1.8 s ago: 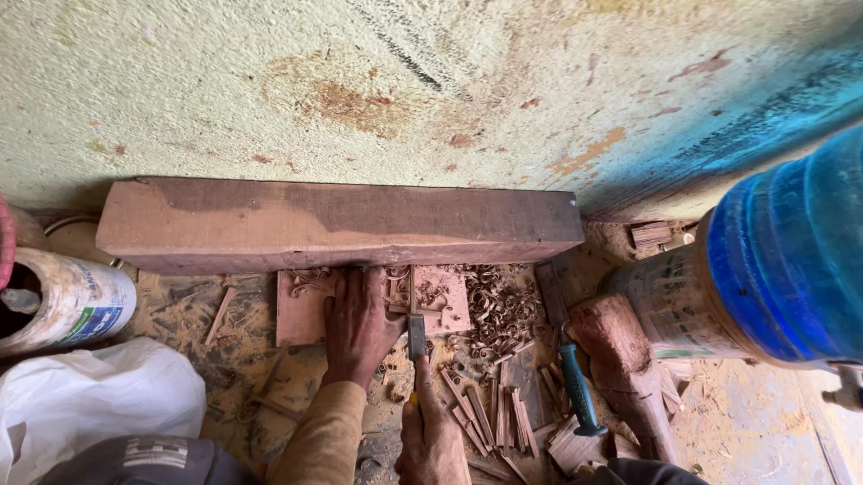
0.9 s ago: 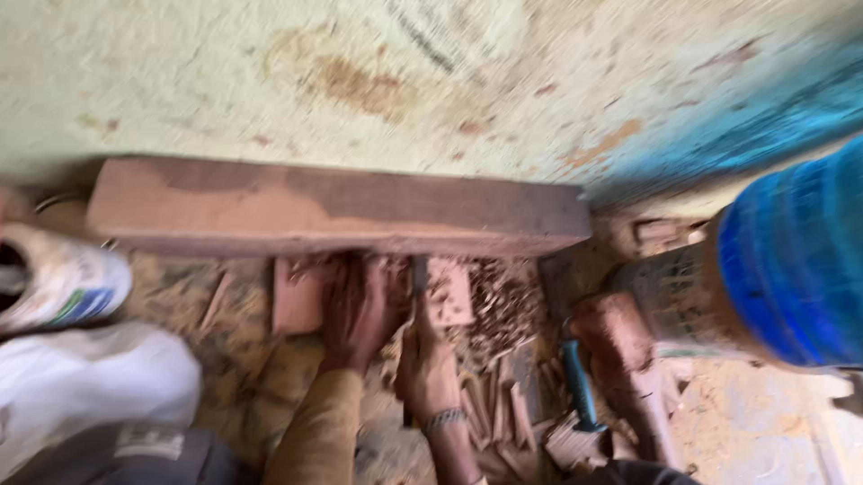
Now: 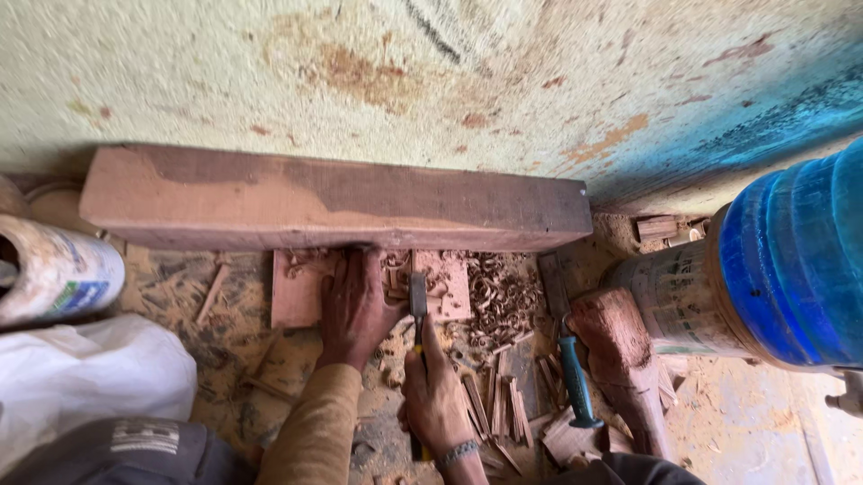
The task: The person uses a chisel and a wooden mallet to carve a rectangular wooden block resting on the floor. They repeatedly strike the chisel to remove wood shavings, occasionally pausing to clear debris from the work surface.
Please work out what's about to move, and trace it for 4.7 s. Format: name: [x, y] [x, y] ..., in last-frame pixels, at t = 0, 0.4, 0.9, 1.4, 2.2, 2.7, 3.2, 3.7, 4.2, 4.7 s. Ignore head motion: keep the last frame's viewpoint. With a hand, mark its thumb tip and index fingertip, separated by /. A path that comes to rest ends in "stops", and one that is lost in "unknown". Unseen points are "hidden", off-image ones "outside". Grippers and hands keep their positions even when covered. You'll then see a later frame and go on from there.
chisel with yellow and black handle: [418, 350] [420, 362] [416, 338] [451, 346] [447, 369] [429, 381] [419, 382] [409, 361] [410, 349] [412, 335]
left hand: [421, 300]/[374, 245] [420, 297]/[375, 245] [417, 302]/[376, 246] [429, 312]/[371, 237] [416, 299]/[391, 289] [420, 302]/[375, 246] [402, 307]/[375, 247] [405, 297]/[372, 248] [396, 286]/[370, 239] [412, 305]/[368, 246]
right hand: [413, 356]/[431, 322] [412, 359]/[434, 319] [415, 335]/[432, 299] [456, 327]/[469, 300] [445, 369]/[461, 333] [428, 395]/[441, 356] [414, 391]/[429, 351] [405, 367]/[426, 323] [412, 346]/[423, 306] [411, 343]/[424, 306]

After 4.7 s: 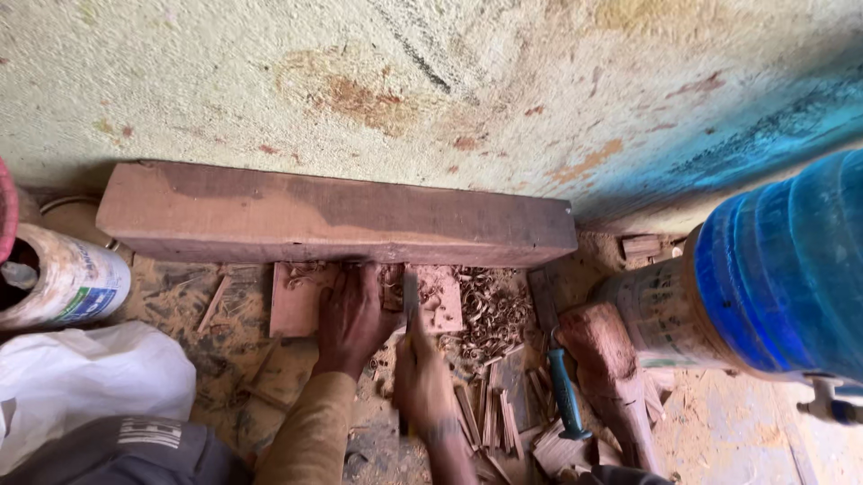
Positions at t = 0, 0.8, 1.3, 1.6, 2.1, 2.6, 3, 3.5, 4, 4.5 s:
chisel with yellow and black handle: [409, 344] [458, 388] [464, 395] [476, 402] [502, 421] [653, 447] [617, 438] [574, 421] [546, 405] [523, 399]
thin wooden stick: hidden hidden [401, 276] [403, 291] [323, 345] [250, 395] stops
thin wooden stick: hidden hidden hidden hidden hidden hidden hidden [510, 338] [471, 305] [399, 269]
left hand: [409, 315]/[368, 259] [384, 282]/[386, 271] [406, 270]/[409, 248] [419, 289]/[430, 267] [351, 295]/[365, 301] [388, 349]/[414, 327] [440, 391]/[452, 388] [511, 352]/[523, 298] [462, 294]/[466, 280] [384, 277]/[382, 265]
right hand: [408, 350]/[420, 316] [451, 399]/[466, 362] [463, 399]/[478, 360] [471, 402]/[487, 359] [503, 420]/[512, 369] [662, 439]/[681, 393] [635, 428]/[632, 387] [588, 411]/[584, 372] [555, 400]/[555, 367] [529, 393]/[531, 363]

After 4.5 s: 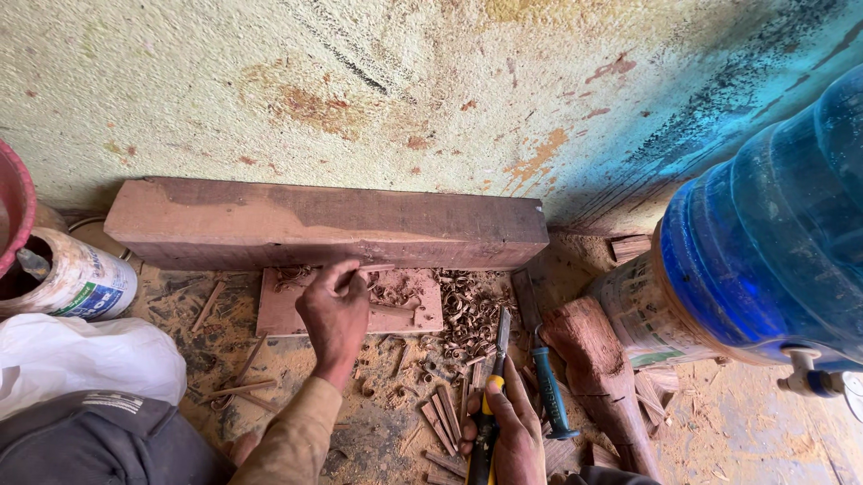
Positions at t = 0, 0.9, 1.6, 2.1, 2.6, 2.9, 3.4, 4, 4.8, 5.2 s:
chisel with yellow and black handle: [492, 388] [415, 382] [394, 379] [385, 347] [394, 381] [391, 376] [384, 367] [384, 371] [381, 350] [424, 345]
thin wooden stick: [374, 268] [389, 289] [385, 288] [382, 274] [387, 289] [386, 288] [386, 284] [384, 284] [382, 272] [384, 289]
left hand: [360, 275]/[358, 264] [390, 321]/[358, 280] [383, 318]/[349, 271] [391, 308]/[345, 274] [388, 318]/[352, 275] [385, 317]/[350, 275] [387, 313]/[345, 278] [375, 311]/[345, 269] [352, 298]/[347, 276] [390, 316]/[347, 270]
right hand: [494, 379]/[504, 355] [407, 393]/[427, 355] [387, 384]/[403, 353] [381, 347]/[396, 313] [384, 397]/[407, 358] [385, 382]/[405, 351] [377, 379]/[397, 345] [376, 367]/[395, 335] [376, 343]/[391, 307] [418, 339]/[442, 313]

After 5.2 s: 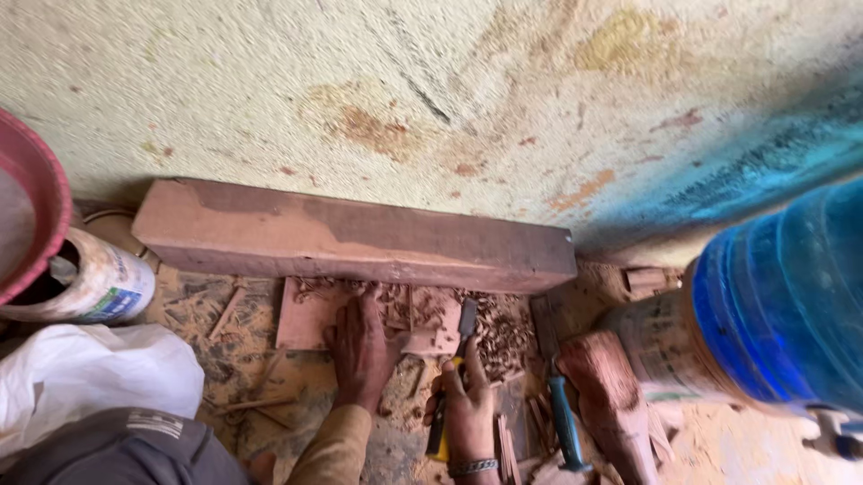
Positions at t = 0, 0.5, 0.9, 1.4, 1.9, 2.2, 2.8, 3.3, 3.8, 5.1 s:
chisel with yellow and black handle: [452, 372] [417, 398] [416, 379] [479, 383] [429, 406] [415, 408] [412, 406] [412, 375] [413, 354] [418, 410]
left hand: [414, 336]/[373, 286] [419, 335]/[370, 286] [418, 336]/[376, 287] [404, 324]/[399, 312] [410, 342]/[376, 291] [398, 343]/[369, 291] [397, 341]/[362, 283] [421, 328]/[358, 283] [376, 304]/[361, 272] [416, 343]/[368, 282]
right hand: [447, 366]/[468, 338] [414, 403]/[428, 366] [413, 381]/[426, 344] [473, 382]/[500, 344] [428, 408]/[438, 374] [415, 409]/[424, 378] [412, 405]/[423, 377] [414, 372]/[420, 343] [419, 352]/[427, 322] [417, 416]/[426, 381]

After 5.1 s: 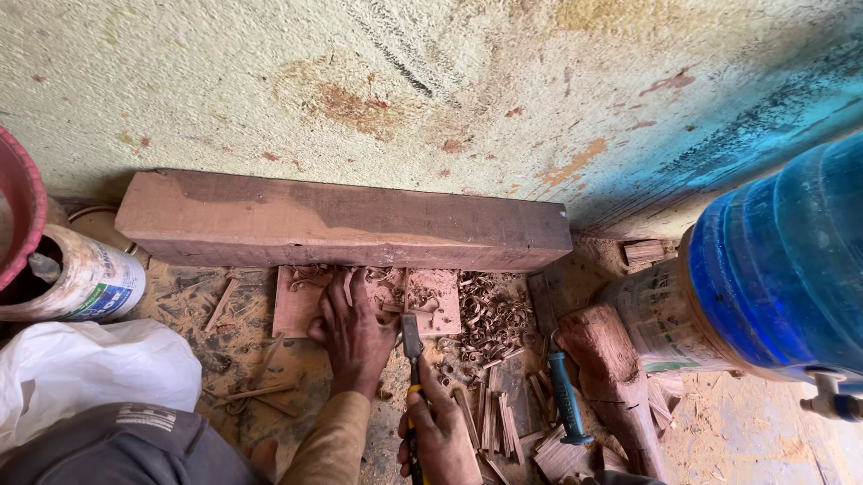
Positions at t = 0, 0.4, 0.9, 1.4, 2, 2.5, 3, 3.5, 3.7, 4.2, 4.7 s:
chisel with yellow and black handle: [414, 389] [401, 357] [405, 359] [406, 357] [440, 383] [429, 385] [413, 382] [408, 374] [412, 375] [406, 346] [462, 367]
left hand: [410, 324]/[357, 265] [400, 315]/[356, 270] [384, 311]/[355, 264] [396, 320]/[353, 270] [401, 308]/[384, 301] [408, 311]/[391, 310] [401, 317]/[370, 280] [389, 320]/[363, 272] [386, 322]/[366, 269] [374, 300]/[365, 274] [397, 304]/[387, 277]
right hand: [413, 395]/[422, 361] [404, 356]/[414, 323] [403, 370]/[415, 336] [407, 355]/[417, 325] [446, 381]/[453, 348] [428, 384]/[439, 354] [411, 382]/[421, 348] [406, 371]/[418, 339] [411, 370]/[422, 338] [406, 342]/[419, 313] [471, 359]/[484, 330]

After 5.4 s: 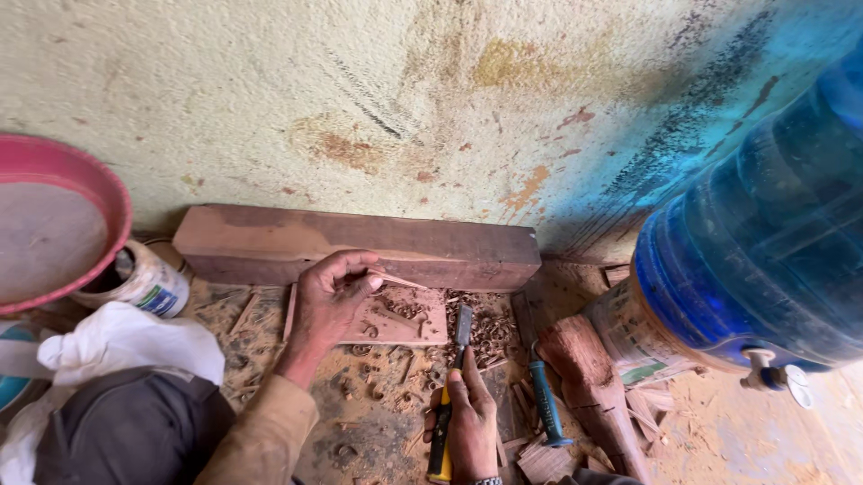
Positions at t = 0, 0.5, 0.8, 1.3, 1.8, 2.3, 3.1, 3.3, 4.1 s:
chisel with yellow and black handle: [450, 387] [453, 383] [447, 377] [441, 374] [438, 376] [435, 374] [471, 381] [465, 382] [458, 381]
thin wooden stick: [398, 280] [338, 308] [303, 325] [244, 353] stops
small flat wooden block: [398, 319] [398, 319] [398, 319] [342, 301] [291, 284] [374, 295] [378, 309] [412, 322] [441, 299]
left hand: [377, 281]/[375, 262] [278, 310]/[294, 287] [364, 318]/[390, 292] [348, 315]/[347, 305] [284, 289]/[277, 295] [376, 314]/[379, 300] [383, 322]/[378, 322] [405, 333]/[406, 330] [425, 317]/[440, 301]
right hand: [453, 371]/[468, 349] [455, 368]/[472, 348] [449, 364]/[466, 346] [441, 366]/[456, 346] [439, 366]/[453, 346] [436, 365]/[451, 346] [474, 371]/[488, 342] [466, 371]/[479, 344] [460, 369]/[476, 347]

